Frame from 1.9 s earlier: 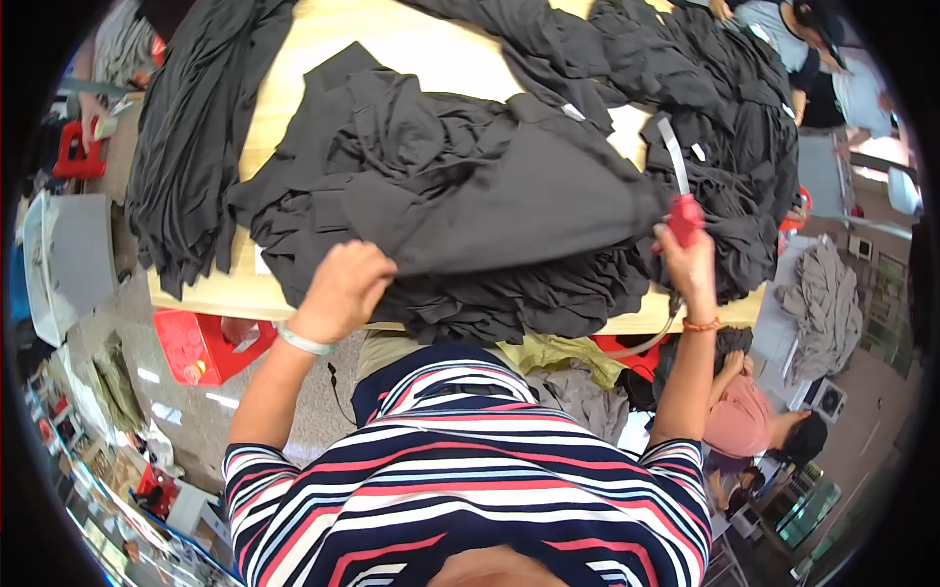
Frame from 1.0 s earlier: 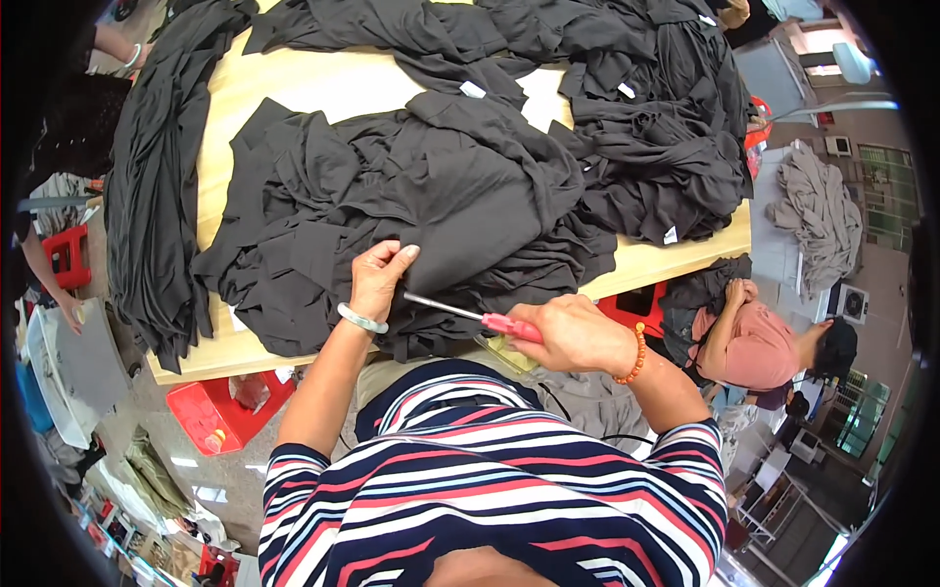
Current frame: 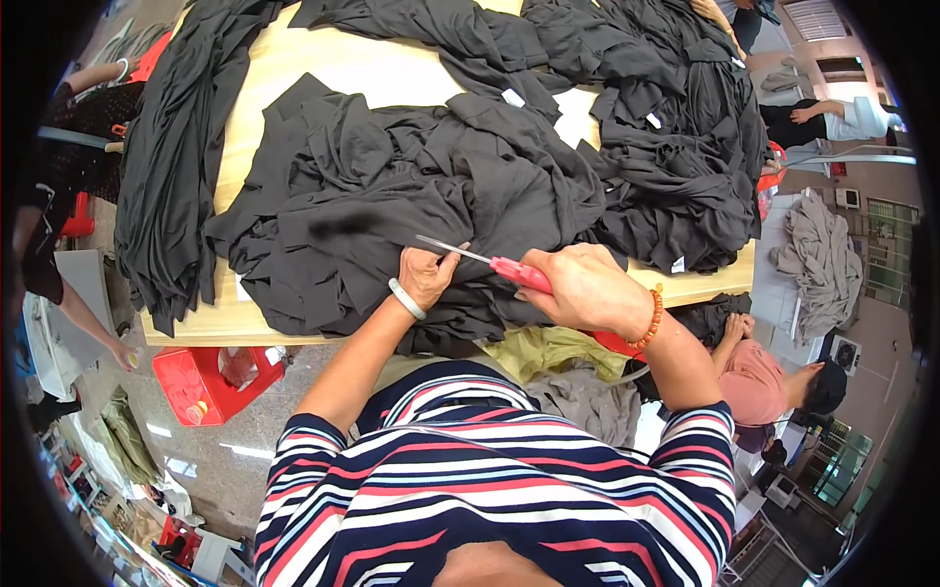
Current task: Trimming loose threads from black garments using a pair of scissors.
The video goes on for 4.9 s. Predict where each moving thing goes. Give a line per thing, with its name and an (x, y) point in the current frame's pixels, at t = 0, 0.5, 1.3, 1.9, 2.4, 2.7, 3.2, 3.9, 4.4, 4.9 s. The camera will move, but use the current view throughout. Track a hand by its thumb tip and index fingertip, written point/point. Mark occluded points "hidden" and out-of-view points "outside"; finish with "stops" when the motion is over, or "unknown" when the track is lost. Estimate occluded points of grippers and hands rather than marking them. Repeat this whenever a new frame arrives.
red air blow gun: (520, 273) (548, 311) (501, 131) (513, 116) (500, 171) (470, 218) (510, 137) (470, 227) (476, 233) (512, 228)
black garment: (492, 198) (485, 186) (394, 63) (432, 28) stops
black garment: hidden hidden (408, 256) (408, 256) (408, 256) (396, 251) (457, 212) (437, 218) (436, 220) (440, 228)
left hand: (458, 251)/(460, 245) (450, 235)/(454, 236) outside (319, 68)/(311, 42) (296, 261)/(285, 230) (307, 246)/(302, 231) (324, 180)/(302, 155) (369, 197)/(363, 188) (357, 180)/(357, 184) (406, 237)/(398, 228)
right hand: (533, 298)/(545, 280) (552, 327)/(554, 309) (487, 142)/(501, 139) (519, 131)/(525, 97) (495, 192)/(496, 162) (474, 244)/(477, 210) (503, 157)/(516, 141) (471, 246)/(483, 226) (477, 251)/(489, 234) (505, 244)/(511, 222)

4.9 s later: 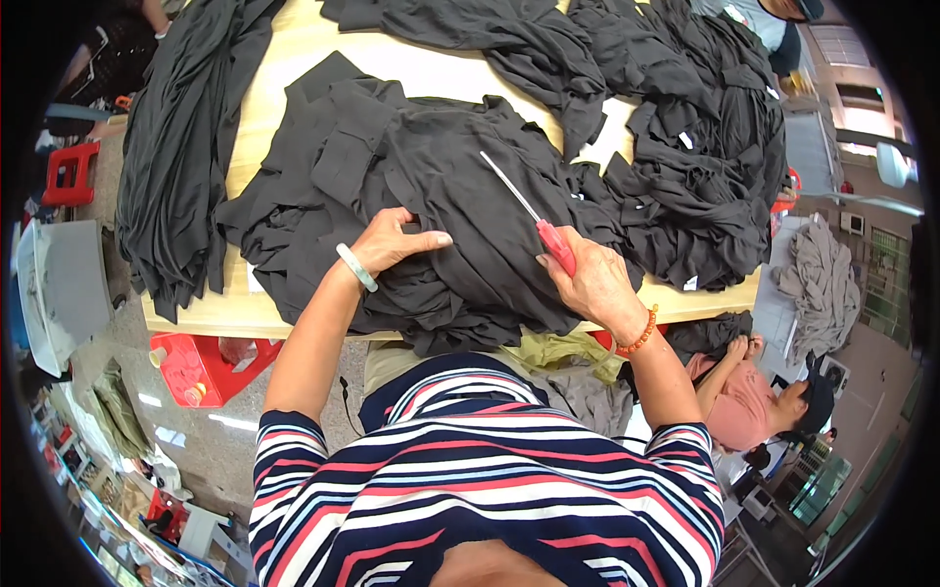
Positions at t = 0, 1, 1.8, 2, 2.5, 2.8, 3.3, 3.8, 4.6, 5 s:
red air blow gun: (555, 245) (531, 366) (411, 273) stops
black garment: (470, 227) (539, 182) (517, 85) (543, 67) (587, 125) (522, 112) (534, 134) (586, 207) (591, 212) (586, 195)
left hand: (441, 239)/(431, 226) (437, 13)/(472, 8) outside outside (430, 22)/outside outside/(503, 1) (503, 11)/(526, 26) (644, 334)/(650, 287) (618, 333)/(618, 222) (539, 187)/(555, 172)
right hand: (545, 260)/(553, 237) (514, 370)/(510, 349) (426, 210)/(476, 151) (448, 150)/(462, 144) (743, 215)/(742, 199) (605, 155)/(578, 137) (525, 152)/(506, 135) (563, 230)/(553, 191) (594, 191)/(596, 182) (576, 209)/(583, 210)

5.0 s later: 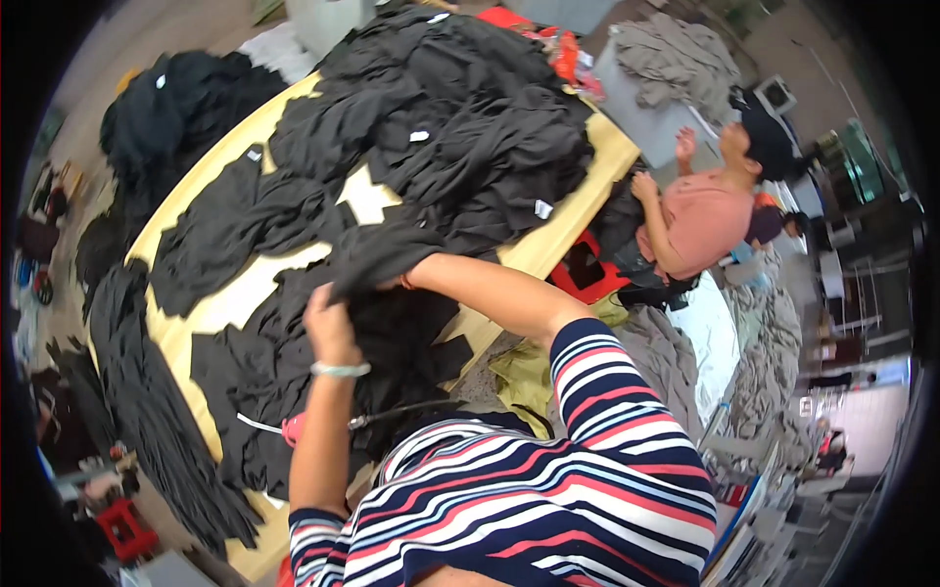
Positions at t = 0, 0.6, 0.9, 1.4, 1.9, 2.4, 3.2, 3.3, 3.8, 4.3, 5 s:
red air blow gun: (294, 429) (294, 429) (294, 429) (294, 429) (294, 429) (312, 428) (361, 442) (368, 413) (361, 342) (346, 381) (346, 336)
black garment: (382, 264) (413, 268) (340, 246) (332, 261) (346, 227) (303, 330) (301, 328) (301, 328) (290, 323) (305, 314) (306, 307)
left hand: (337, 302)/(338, 281) (398, 203)/(334, 115) (274, 170)/(284, 163) (245, 241)/(238, 206) (239, 363)/(247, 342) (228, 429)/(240, 419) (245, 407)/(237, 400) (270, 384)/(262, 376) (301, 377)/(287, 372) (298, 399)/(291, 388) (263, 350)/(263, 349)
right hand: (373, 286)/(382, 278) (363, 152)/(343, 143) (397, 239)/(384, 219) (428, 247)/(410, 250) (230, 28)/(215, 32) (345, 430)/(315, 410) (386, 434)/(349, 421) (384, 408)/(358, 400) (385, 335)/(377, 329) (365, 382)/(352, 370) (355, 343)/(358, 329)

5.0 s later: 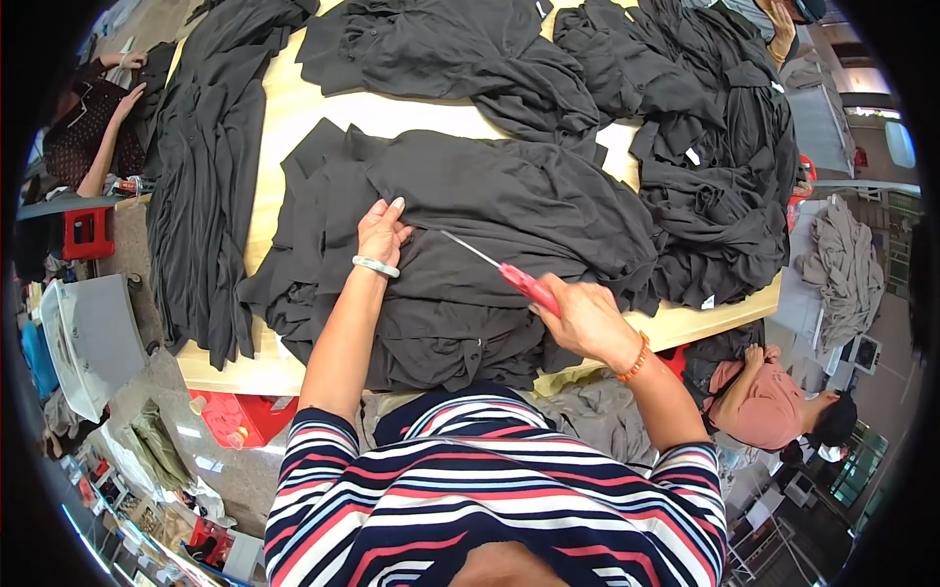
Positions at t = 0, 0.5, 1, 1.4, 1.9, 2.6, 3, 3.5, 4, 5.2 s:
red air blow gun: (529, 288) (503, 263) (477, 247) (499, 287) (532, 301) (518, 318) (541, 334) (537, 321) (518, 324) (601, 213)
black garment: (499, 213) (493, 206) (491, 206) (492, 212) (491, 215) (508, 220) (490, 223) (486, 220) (513, 212) (476, 51)
left hand: (398, 200)/(398, 197) (397, 202)/(398, 198) (395, 201)/(392, 201) (397, 201)/(395, 200) (377, 263)/(370, 243) (350, 238)/(372, 205) (379, 204)/(378, 195) (328, 230)/(338, 212) (362, 144)/(363, 132) (356, 201)/(349, 188)
right hand: (536, 305)/(547, 293) (513, 284)/(525, 270) (492, 268)/(506, 255) (516, 303)/(525, 287) (537, 320)/(542, 304) (515, 337)/(520, 324) (542, 347)/(543, 332) (542, 333)/(542, 319) (505, 334)/(501, 316) (595, 233)/(596, 226)

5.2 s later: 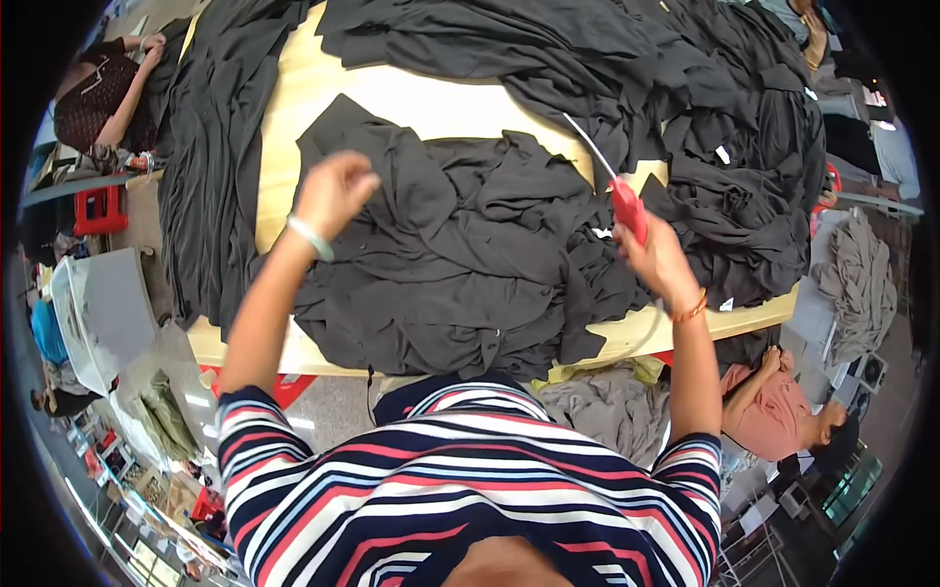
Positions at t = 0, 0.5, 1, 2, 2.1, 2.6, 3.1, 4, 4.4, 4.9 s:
red air blow gun: (629, 210) (548, 300) (463, 354) (486, 334) (486, 338) (509, 352) (504, 346) (503, 373) (549, 355) (524, 319)
black garment: (470, 242) (457, 255) (481, 245) (460, 215) (459, 218) (466, 221) (466, 190) (476, 237) (462, 254) (457, 250)
left hand: (372, 184)/(365, 169) (384, 263)/(376, 257) (387, 269)/(393, 265) (363, 262)/(351, 244) (363, 262)/(351, 244) (382, 260)/(375, 252) (367, 241)/(357, 236) (374, 268)/(365, 252) (392, 301)/(378, 291) (390, 230)/(389, 235)
right hand: (620, 229)/(622, 221) (568, 311)/(558, 295) (493, 374)/(496, 359) (507, 351)/(513, 339) (509, 354)/(515, 342) (529, 365)/(533, 356) (522, 362)/(527, 353) (526, 388)/(528, 372) (559, 369)/(560, 357) (532, 335)/(541, 324)

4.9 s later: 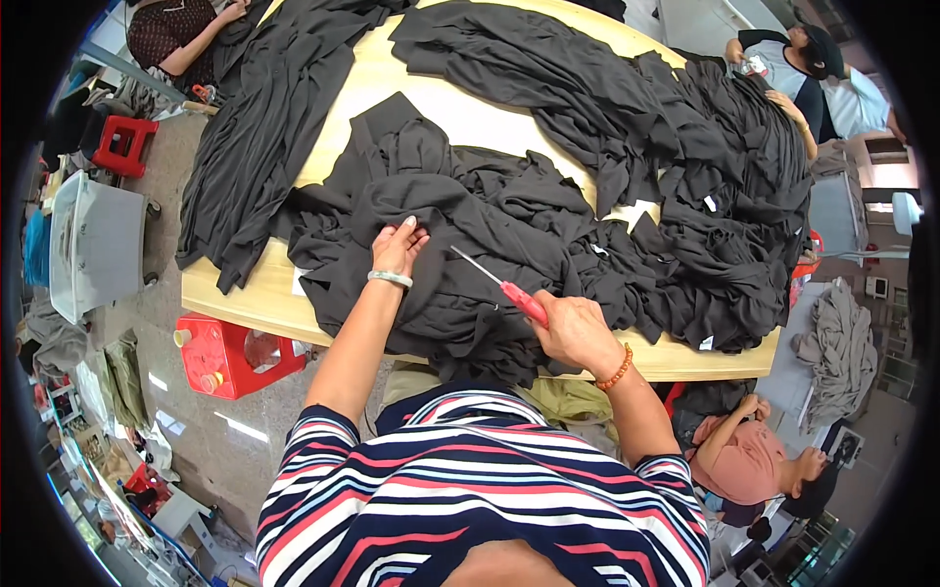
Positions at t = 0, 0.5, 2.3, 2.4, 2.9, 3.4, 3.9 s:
red air blow gun: (524, 302) (483, 291) (582, 273) (580, 278) (562, 340) (586, 348) (546, 388)
black garment: (463, 257) (456, 242) (595, 125) stops
black garment: hidden hidden (470, 282) (472, 284) (479, 286) (487, 290) (509, 296)
left hand: (412, 216)/(410, 221) (389, 223)/(390, 220) (411, 301)/(412, 268) (412, 300)/(415, 268) (485, 331)/(491, 293) (476, 334)/(461, 310) (443, 268)/(453, 263)
right hand: (530, 318)/(540, 309) (495, 305)/(507, 295) (580, 290)/(581, 269) (580, 294)/(581, 274) (571, 356)/(577, 339) (589, 364)/(594, 348) (562, 398)/(568, 385)

